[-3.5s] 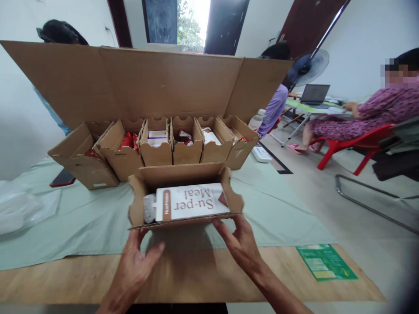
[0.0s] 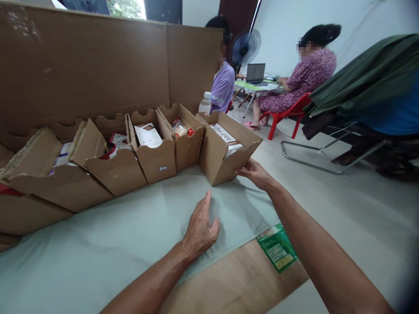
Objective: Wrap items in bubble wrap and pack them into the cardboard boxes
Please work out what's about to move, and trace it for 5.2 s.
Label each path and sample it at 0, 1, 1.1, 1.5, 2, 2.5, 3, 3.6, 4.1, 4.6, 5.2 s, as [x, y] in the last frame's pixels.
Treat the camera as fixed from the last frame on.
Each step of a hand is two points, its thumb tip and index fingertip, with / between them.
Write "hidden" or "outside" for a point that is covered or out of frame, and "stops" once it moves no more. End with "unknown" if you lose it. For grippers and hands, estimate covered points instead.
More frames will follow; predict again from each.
cardboard box with Su-per Meal carton: [226, 148] [208, 129] stops
cardboard box with red rice cracker bag: [182, 136] [182, 136] [180, 137] [208, 175] [261, 226] [159, 232] [100, 200] stops
left hand: [215, 221]/[209, 191] [212, 218]/[210, 194] [209, 214]/[203, 190] [183, 208]/[163, 184] [202, 238]/[184, 201] [120, 288]/[106, 254] [82, 259]/[58, 232] outside outside unknown
right hand: [231, 172]/[231, 158] [198, 147]/[193, 133] [194, 145]/[188, 135] [233, 187]/[226, 185] [285, 266]/[280, 234] [207, 248]/[205, 230] [155, 207]/[157, 195] [160, 210]/[164, 203] [158, 210]/[163, 205] [159, 210]/[163, 204] [171, 216]/[174, 208]

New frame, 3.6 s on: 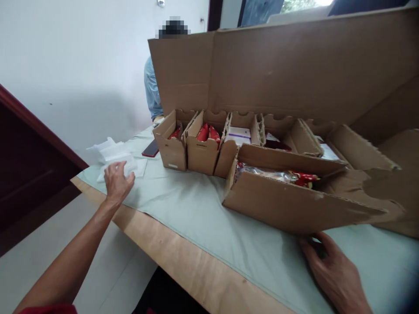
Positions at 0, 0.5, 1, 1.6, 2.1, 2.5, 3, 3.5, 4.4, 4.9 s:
bubble wrap sheet: [118, 157] [118, 157] [117, 168] [166, 178] [197, 244] [241, 240] [229, 261] [235, 242] [211, 235] [126, 149]
left hand: [131, 172]/[128, 163] [120, 169]/[115, 166] [109, 174]/[112, 174] [143, 171]/[139, 173] [188, 212]/[179, 191] [182, 218]/[176, 213] [188, 232]/[179, 207] [180, 218]/[177, 215] [201, 238]/[205, 224] [130, 154]/[125, 152]
right hand: [300, 236]/[303, 233] [296, 234]/[302, 234] [297, 235]/[302, 233] [331, 261]/[323, 250] [223, 279]/[215, 272] outside/[320, 295] outside/[316, 294] outside [216, 241]/[207, 227] [231, 240]/[225, 235]

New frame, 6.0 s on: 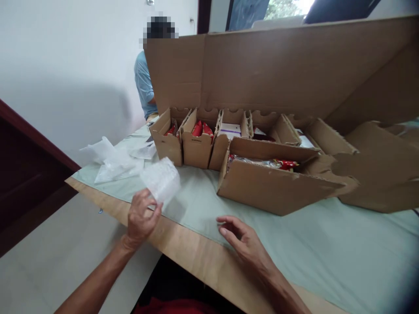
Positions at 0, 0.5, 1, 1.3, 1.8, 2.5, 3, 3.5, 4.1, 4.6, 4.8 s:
bubble wrap sheet: [160, 181] [203, 227] [213, 223] [234, 231] [231, 234] [244, 227] [248, 237] [248, 239] [230, 257] [228, 264] [229, 262]
left hand: [159, 202]/[157, 205] [192, 240]/[198, 232] [182, 216]/[181, 219] [190, 220]/[186, 221] [201, 210]/[198, 205] [198, 210]/[196, 195] [208, 224]/[208, 202] [207, 221]/[206, 223] [198, 229]/[203, 232] [192, 224]/[194, 200] [194, 226]/[198, 203]
right hand: [221, 227]/[216, 221] [217, 225]/[213, 216] [240, 228]/[239, 206] [291, 261]/[289, 253] [278, 245]/[272, 243] [327, 271]/[316, 269] [325, 265]/[316, 264] [306, 252]/[290, 252] [255, 270]/[249, 254] [257, 264]/[250, 251] [237, 258]/[233, 228]

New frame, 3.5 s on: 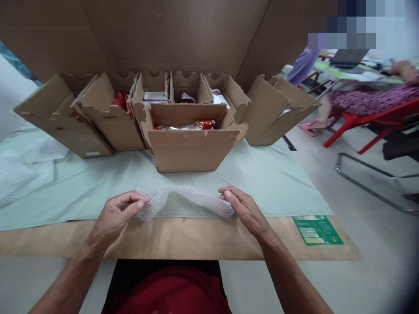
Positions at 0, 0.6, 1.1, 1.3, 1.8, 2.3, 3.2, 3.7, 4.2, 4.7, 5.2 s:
bubble wrap sheet: [185, 199] [173, 221] [171, 229] [169, 228] [169, 219] [178, 225] [184, 221] [179, 222] [182, 229] [188, 213] [188, 222]
left hand: [143, 201]/[144, 203] [134, 213]/[140, 214] [126, 212]/[125, 186] [126, 213]/[128, 188] [126, 205]/[128, 208] [128, 222]/[138, 224] [166, 233]/[172, 211] [147, 261]/[155, 227] [141, 251]/[155, 239] [149, 205]/[147, 203] [147, 204]/[145, 205]
right hand: [225, 189]/[218, 193] [196, 220]/[191, 210] [197, 215]/[191, 207] [176, 220]/[171, 196] [214, 217]/[210, 223] [225, 272]/[219, 252] [214, 221]/[210, 203] [239, 265]/[235, 236] [230, 252]/[221, 251] [220, 205]/[222, 204] [222, 221]/[222, 214]

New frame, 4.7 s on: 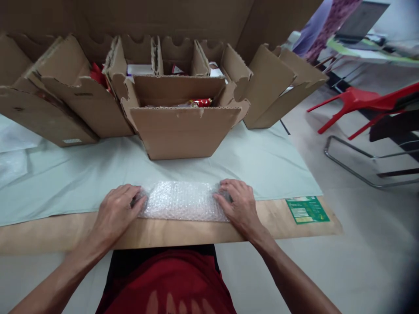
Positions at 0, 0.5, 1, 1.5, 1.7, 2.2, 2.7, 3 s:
bubble wrap sheet: [183, 201] [184, 210] [186, 223] [177, 192] [175, 190] [171, 194] [175, 201] [181, 191]
left hand: [141, 195]/[140, 192] [139, 194]/[137, 195] [176, 189]/[187, 183] [170, 221]/[169, 194] [160, 209]/[164, 192] [163, 223]/[167, 203] [161, 206]/[163, 197] [156, 211]/[156, 199]
right hand: [216, 191]/[218, 189] [218, 207]/[218, 200] [207, 250]/[201, 231] [209, 214]/[197, 195] [197, 213]/[197, 185] [192, 212]/[179, 209] [188, 210]/[181, 201] [186, 198]/[180, 193]

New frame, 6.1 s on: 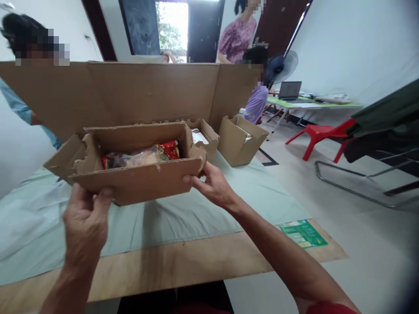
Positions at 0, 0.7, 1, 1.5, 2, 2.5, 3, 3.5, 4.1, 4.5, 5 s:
cardboard box with red rice cracker bag: [141, 166] [204, 210] [217, 209] [244, 203] [262, 180] [249, 167] [239, 160] [231, 152] [224, 141] stops
cardboard box with white and brown package: [203, 140] [203, 140] [203, 140] [203, 140] [203, 140] [203, 140] [203, 140] [203, 140] [203, 140] [201, 147] [249, 200]
bubble wrap sheet: hidden [231, 218] [240, 219] hidden hidden hidden hidden hidden hidden hidden hidden
left hand: [113, 193]/[102, 175] [169, 237]/[156, 215] [178, 234]/[165, 211] [202, 190]/[199, 177] [204, 200]/[199, 187] [203, 204]/[202, 190] [202, 204]/[203, 191] [202, 205]/[204, 193] [202, 206]/[204, 193] [190, 189]/[184, 180] [183, 187]/[182, 178]
right hand: [188, 180]/[189, 173] [237, 230]/[236, 213] [247, 233]/[247, 210] [245, 241]/[272, 208] [269, 203]/[291, 190] [254, 188]/[285, 172] [239, 178]/[268, 163] [228, 188]/[232, 173] [222, 169]/[222, 158] [209, 155]/[206, 154] [305, 243]/[322, 209]

